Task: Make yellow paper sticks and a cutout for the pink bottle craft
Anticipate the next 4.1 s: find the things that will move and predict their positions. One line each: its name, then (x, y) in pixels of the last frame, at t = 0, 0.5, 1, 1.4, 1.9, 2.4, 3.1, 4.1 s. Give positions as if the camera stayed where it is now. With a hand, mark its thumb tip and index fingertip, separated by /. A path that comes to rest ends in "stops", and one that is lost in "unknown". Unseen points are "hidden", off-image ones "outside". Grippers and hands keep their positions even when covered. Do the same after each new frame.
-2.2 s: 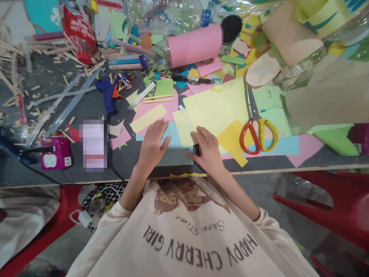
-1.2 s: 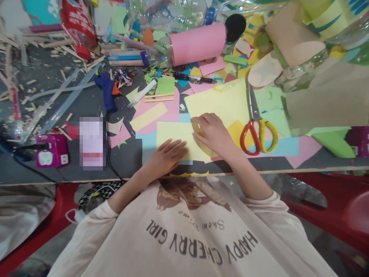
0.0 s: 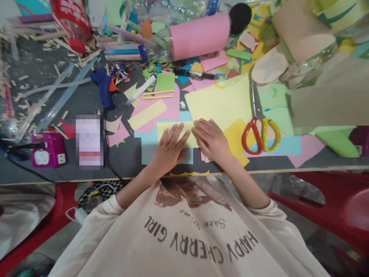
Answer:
left hand: (185, 150)/(191, 132) (186, 150)/(189, 132) (187, 150)/(189, 132) (187, 149)/(189, 131) (188, 149)/(188, 130) (188, 148)/(185, 127) stops
right hand: (197, 136)/(188, 131) (195, 137)/(189, 132) (196, 137)/(190, 132) (190, 141)/(187, 130) (188, 144)/(187, 128) (189, 142)/(188, 127) (194, 139)/(191, 128) (190, 139)/(179, 126)

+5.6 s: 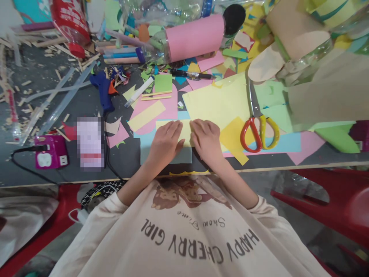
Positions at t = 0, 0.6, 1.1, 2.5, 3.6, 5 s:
small pale yellow paper sheet: (186, 133) (184, 133) (183, 133) (189, 124) (175, 82) (158, 75)
red and yellow scissors: (256, 117) (256, 117) (256, 117) (255, 117) (261, 128) (202, 158)
left hand: (182, 139)/(181, 125) (171, 138)/(169, 124) (177, 135)/(178, 122) (166, 125)/(157, 138) (167, 121)/(165, 106) (167, 123)/(158, 103)
right hand: (194, 133)/(188, 123) (205, 132)/(200, 124) (191, 132)/(185, 121) (250, 127)/(254, 115) (250, 143)/(262, 124) (203, 168)/(199, 164)

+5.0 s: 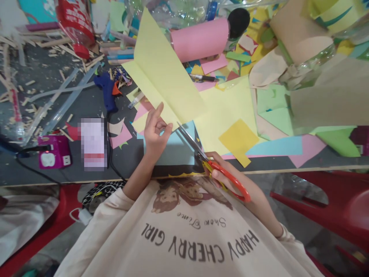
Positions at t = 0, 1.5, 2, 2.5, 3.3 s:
small pale yellow paper sheet: (163, 77) (170, 80) (171, 80) (170, 80) (183, 93)
red and yellow scissors: (206, 160) (202, 155) hidden hidden (200, 152)
left hand: (170, 124)/(162, 104) (174, 127)/(165, 104) (174, 127)/(165, 104) (174, 128)/(163, 103) (179, 133)/(171, 105)
right hand: (207, 170)/(202, 165) (209, 159)/(203, 168) unknown

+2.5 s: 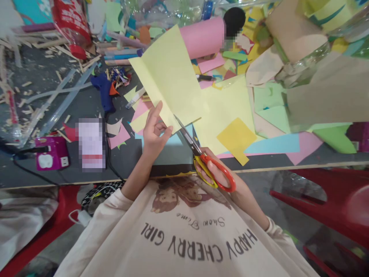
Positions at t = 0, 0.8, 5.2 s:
small pale yellow paper sheet: (167, 80) (180, 92) (180, 116)
left hand: (172, 128)/(161, 103) (177, 132)/(169, 105) (172, 124)/(166, 107)

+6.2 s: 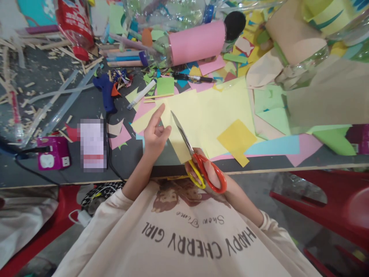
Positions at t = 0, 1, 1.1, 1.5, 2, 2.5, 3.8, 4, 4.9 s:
small pale yellow paper sheet: (186, 125) (190, 129) (192, 129) (193, 129) (192, 128) (197, 138) stops
red and yellow scissors: (194, 156) (192, 155) (192, 154) (192, 152) (192, 153) (194, 151) (193, 148) (194, 148) (250, 126)
pale yellow paper strip: hidden hidden hidden hidden hidden (179, 139) (180, 138) (178, 136) (172, 130)
left hand: (172, 126)/(164, 106) (176, 129)/(169, 106) (177, 130)/(172, 107) (178, 131)/(172, 108) (173, 127)/(169, 109) (177, 130)/(174, 110) (179, 129)/(175, 109) (176, 128)/(171, 108) (170, 123)/(167, 111)

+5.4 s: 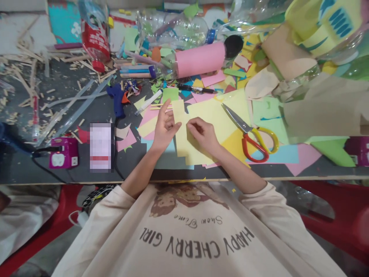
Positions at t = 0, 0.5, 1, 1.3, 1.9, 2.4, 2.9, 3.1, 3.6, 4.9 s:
pale yellow paper strip: (180, 129) (180, 121) (190, 110) (188, 107) (183, 119) (191, 115) (193, 116) (196, 118) stops
left hand: (183, 124)/(172, 97) (178, 119)/(172, 99) (181, 120)/(176, 107) (161, 109)/(166, 101) (178, 120)/(182, 108) (180, 120)/(175, 107) (180, 119)/(177, 113) (183, 120)/(179, 115) (185, 123)/(183, 119) (186, 121)/(182, 117)
right hand: (187, 125)/(187, 128) (187, 131)/(179, 135) (195, 124)/(188, 108) (192, 128)/(188, 104) (185, 137)/(179, 112) (185, 137)/(176, 125) (196, 118)/(202, 101) (193, 120)/(193, 125) (189, 120)/(193, 128) (188, 118)/(195, 125)

